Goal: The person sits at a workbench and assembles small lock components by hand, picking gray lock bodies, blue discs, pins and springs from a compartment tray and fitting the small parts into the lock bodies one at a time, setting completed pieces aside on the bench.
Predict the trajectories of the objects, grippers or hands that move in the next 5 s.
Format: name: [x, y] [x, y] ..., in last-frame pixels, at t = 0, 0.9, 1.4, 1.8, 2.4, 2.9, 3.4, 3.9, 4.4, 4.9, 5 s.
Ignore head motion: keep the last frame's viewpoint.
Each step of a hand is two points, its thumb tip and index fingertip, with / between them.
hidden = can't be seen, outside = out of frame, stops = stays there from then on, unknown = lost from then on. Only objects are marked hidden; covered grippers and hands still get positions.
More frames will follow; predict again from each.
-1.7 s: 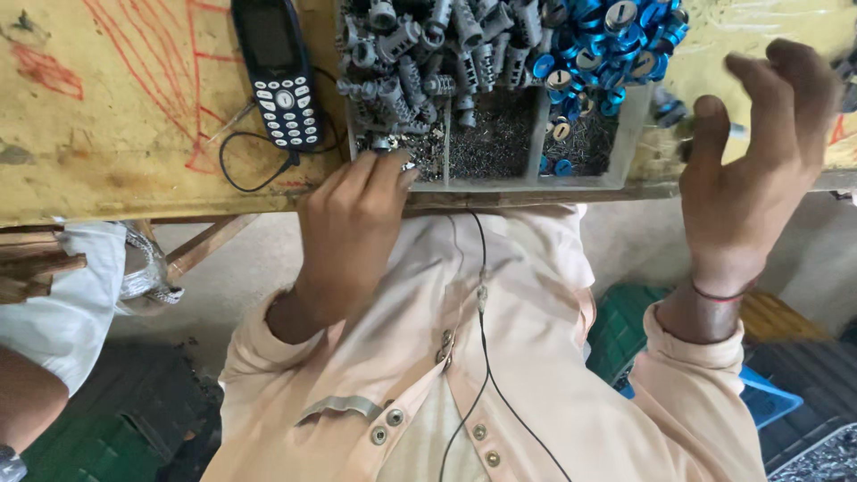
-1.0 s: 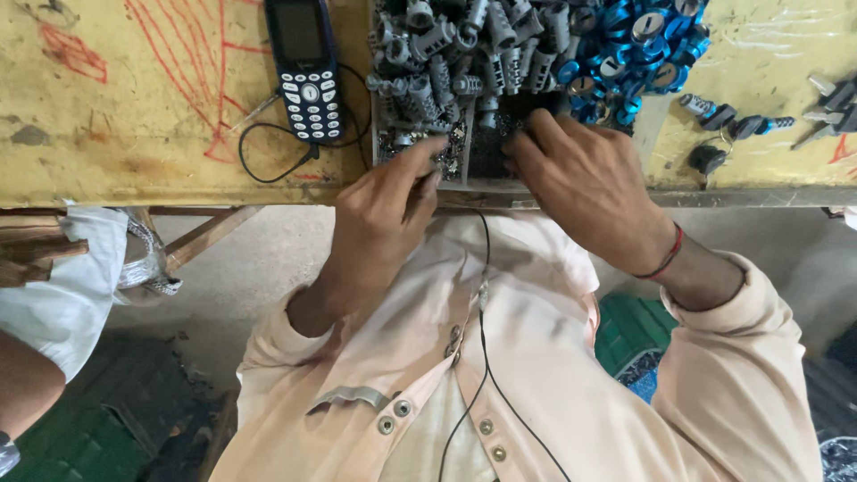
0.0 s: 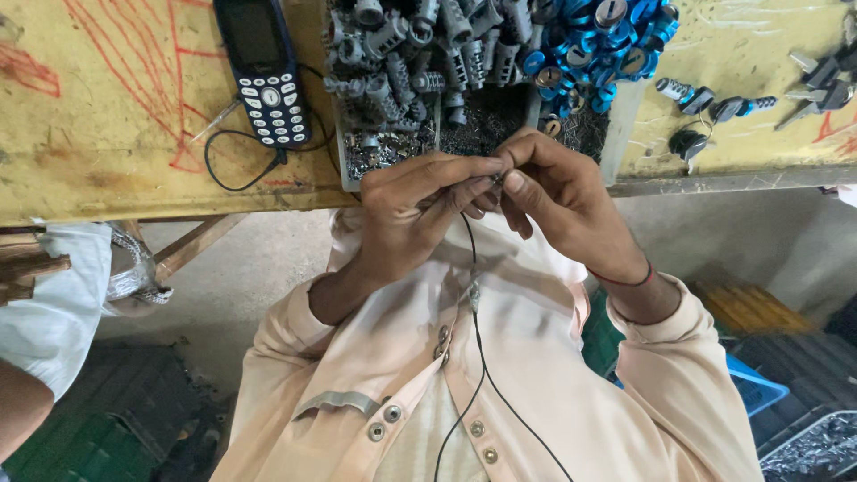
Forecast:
gray lock body: [455, 107] [455, 107] [455, 107] [455, 107] [455, 107] [455, 107] [455, 107] [455, 107] [455, 107] [503, 191] [508, 194]
tiny metal shutter plate: [497, 177] [487, 178] [494, 180] [485, 195] [508, 210] [521, 213] [598, 168] [545, 243] [499, 234] hidden hidden
left hand: [483, 181]/[497, 159] [478, 185]/[477, 171] [482, 189]/[487, 177] [476, 197]/[481, 182] [494, 209]/[502, 197] [508, 212]/[515, 198] [595, 174]/[601, 159] [533, 244]/[543, 238] [485, 239]/[493, 229] [486, 206]/[487, 205] [488, 207]/[490, 204]
right hand: [512, 176]/[497, 178] [504, 172]/[518, 147] [504, 177]/[513, 144] [586, 166]/[596, 156] [514, 223]/[525, 210] [528, 217]/[531, 205] [601, 175]/[617, 160] [557, 252]/[563, 227] [501, 168]/[502, 152] [509, 199]/[503, 166] [515, 197]/[513, 170]

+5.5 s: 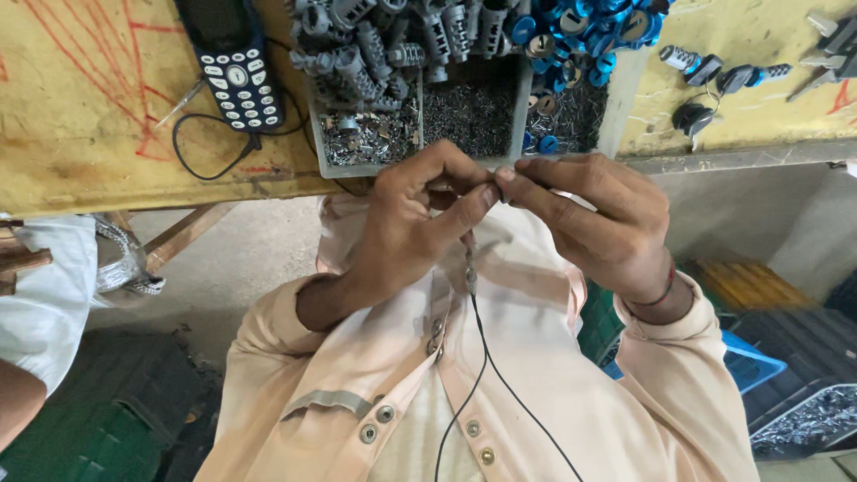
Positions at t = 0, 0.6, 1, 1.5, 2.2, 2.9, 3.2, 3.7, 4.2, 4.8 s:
gray lock body: [501, 187] [507, 208] [505, 187] [495, 195] [502, 215] [500, 199] [508, 200] [520, 201] [509, 187] [516, 193]
left hand: [491, 191]/[484, 187] [487, 213]/[489, 195] [485, 184]/[474, 186] [484, 197]/[474, 186] [483, 217]/[481, 209] [505, 227]/[500, 181] [479, 229]/[488, 210] [507, 233]/[515, 211] [491, 209]/[497, 201] [493, 212]/[507, 200]
right hand: [532, 192]/[510, 180] [512, 217]/[528, 196] [500, 193]/[525, 170] [508, 185]/[519, 181] [508, 219]/[527, 205] [494, 213]/[513, 193] [586, 103]/[588, 85] [611, 142]/[637, 127] [587, 98]/[597, 84] [583, 169]/[581, 154]

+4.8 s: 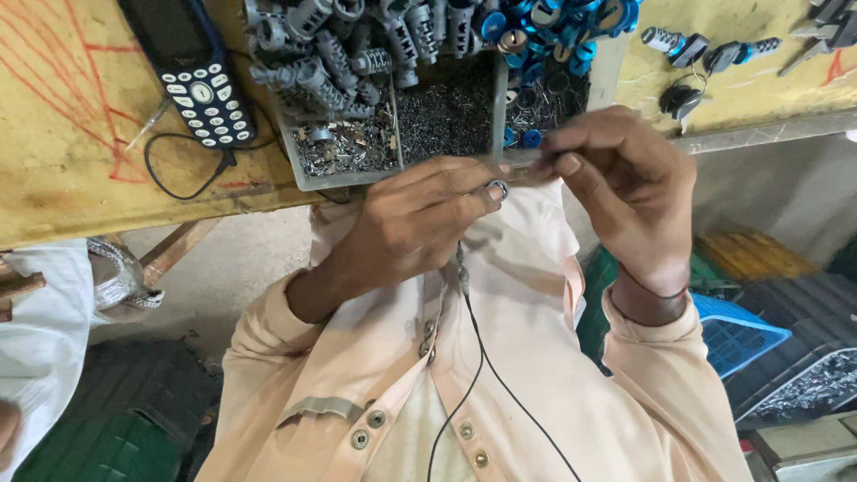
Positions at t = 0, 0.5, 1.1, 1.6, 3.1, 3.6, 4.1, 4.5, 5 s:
key bunch with lock cylinders: [699, 67] [699, 67] [699, 67] [690, 73] [631, 181] [664, 80] [671, 94] stops
gray lock body: [497, 190] [497, 193] [473, 210] [473, 198] [507, 232] hidden hidden hidden hidden
blue disc cap: [549, 161] [506, 195] [480, 211] [484, 199] hidden hidden hidden hidden hidden
left hand: [478, 208]/[491, 195] [476, 213]/[476, 199] [468, 222]/[464, 210] [482, 209]/[485, 182] [503, 231]/[510, 211] [375, 165]/[361, 154] [365, 166]/[364, 162] [359, 167]/[362, 142] [358, 169]/[362, 127]
right hand: [568, 158]/[565, 143] [525, 194]/[527, 184] [496, 211]/[519, 178] [686, 127]/[683, 100] [553, 233]/[505, 177] [607, 79]/[613, 58] [460, 145]/[468, 133] [474, 135]/[478, 126] [466, 138]/[476, 129]

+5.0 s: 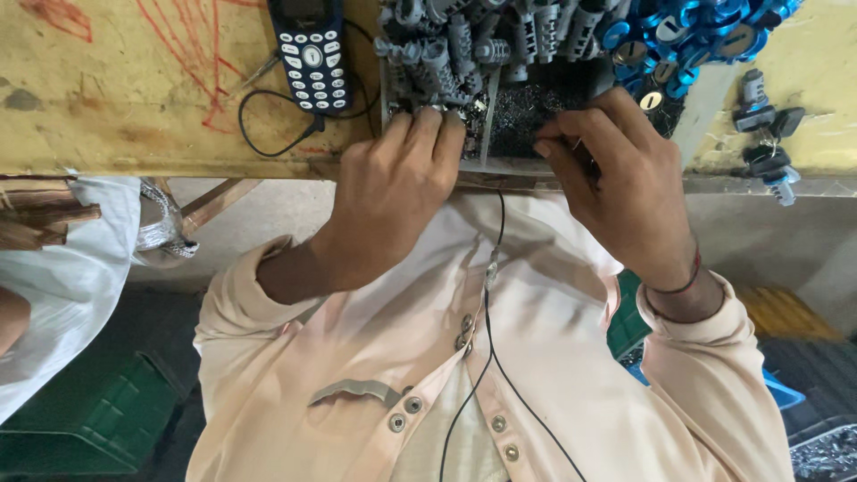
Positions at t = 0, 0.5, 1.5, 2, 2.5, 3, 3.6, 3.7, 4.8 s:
gray lock body: [517, 70] [517, 70] [517, 70] [517, 70] [517, 70] [517, 70] [517, 70] [517, 70] [546, 199]
tiny metal shutter plate: hidden hidden [554, 180] [546, 188] [566, 192] [562, 203] [535, 203] [537, 202] hidden
left hand: [431, 157]/[446, 117] [448, 164]/[450, 149] [541, 184]/[541, 165] [534, 192]/[541, 174] [551, 194]/[560, 184] [543, 202]/[553, 192] [524, 207]/[530, 199] [524, 208]/[529, 201] [532, 206]/[520, 203]
right hand: [543, 145]/[557, 138] [562, 144]/[564, 137] [564, 177]/[580, 161] [653, 158]/[663, 147] [562, 202]/[584, 192] [568, 193]/[593, 190] [562, 162]/[574, 139] [538, 108]/[548, 84] [582, 197]/[548, 179]

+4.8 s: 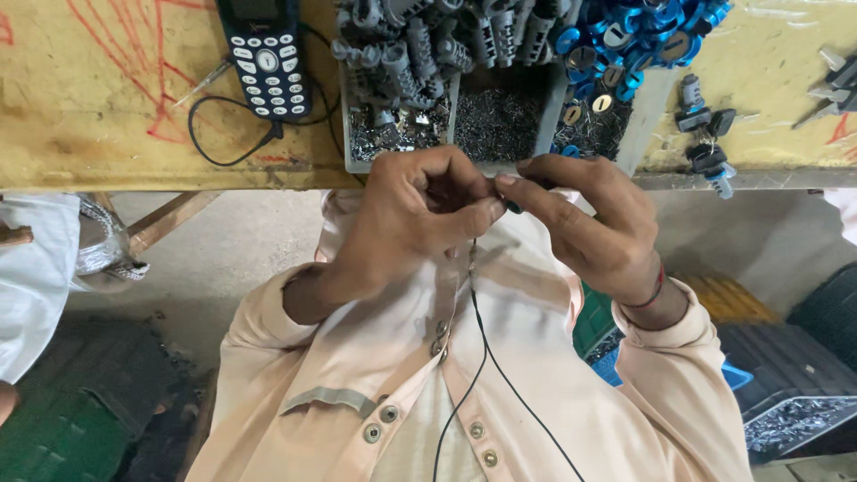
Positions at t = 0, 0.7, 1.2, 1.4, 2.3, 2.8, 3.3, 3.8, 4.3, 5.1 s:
key bunch with lock cylinders: [706, 137] [706, 137] [706, 137] [706, 137] [706, 137] [706, 137] [706, 137] [706, 137] [706, 137] [732, 114]
gray lock body: [510, 201] [520, 185] hidden hidden [540, 194] [538, 205] [540, 230] [548, 233] [544, 226] [540, 214]
blue disc cap: hidden hidden hidden hidden [543, 207] [536, 207] [534, 235] [541, 235] [538, 229] [538, 216]
left hand: [496, 209]/[485, 207] [512, 211]/[500, 188] [516, 253]/[524, 234] [509, 247]/[526, 229] [501, 224]/[520, 208] [510, 229]/[515, 217] [514, 243]/[531, 212] [529, 247]/[545, 218] [528, 241]/[544, 210] [514, 230]/[545, 197]
right hand: [543, 199]/[510, 182] [533, 204]/[520, 176] [572, 126]/[586, 123] [580, 120]/[596, 114] [549, 222]/[552, 193] [543, 217]/[547, 199] [590, 222]/[587, 198] [736, 141]/[751, 128] [838, 116]/outside [779, 100]/[799, 95]

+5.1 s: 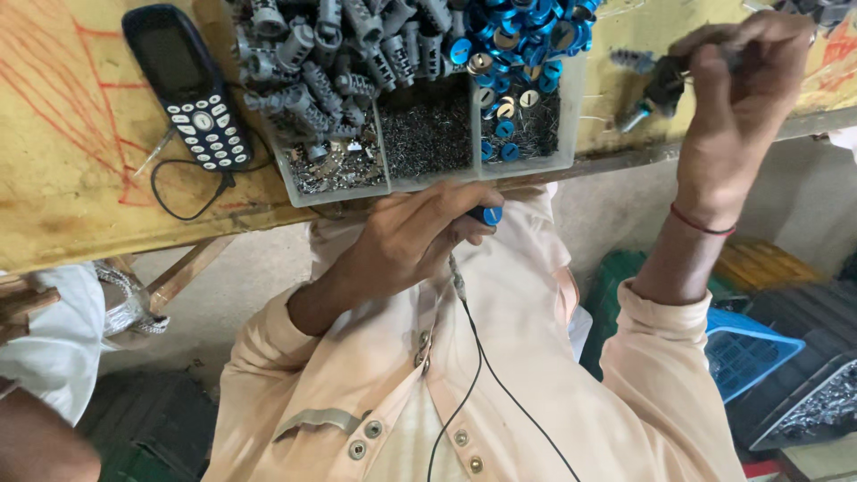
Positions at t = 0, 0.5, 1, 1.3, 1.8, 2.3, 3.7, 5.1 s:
key bunch with lock cylinders: [663, 80] [554, 223] hidden hidden hidden hidden hidden hidden
gray lock body: [479, 213] [481, 220] [481, 232] hidden hidden hidden hidden hidden
blue disc cap: [491, 214] [491, 221] [487, 231] hidden hidden hidden hidden hidden
left hand: [475, 231]/[490, 195] [459, 237]/[486, 196] [488, 248]/[493, 206] [409, 207]/[426, 168] [340, 177]/[343, 147] [344, 186]/[348, 168] [453, 204]/[469, 180] [457, 207]/[456, 196]
right hand: [717, 56]/[737, 47] [533, 234]/[514, 179] [552, 269]/[466, 192] [759, 42]/outside [478, 145]/[470, 129] [454, 143]/[460, 129] [481, 192]/[478, 190] [554, 133]/[558, 122]

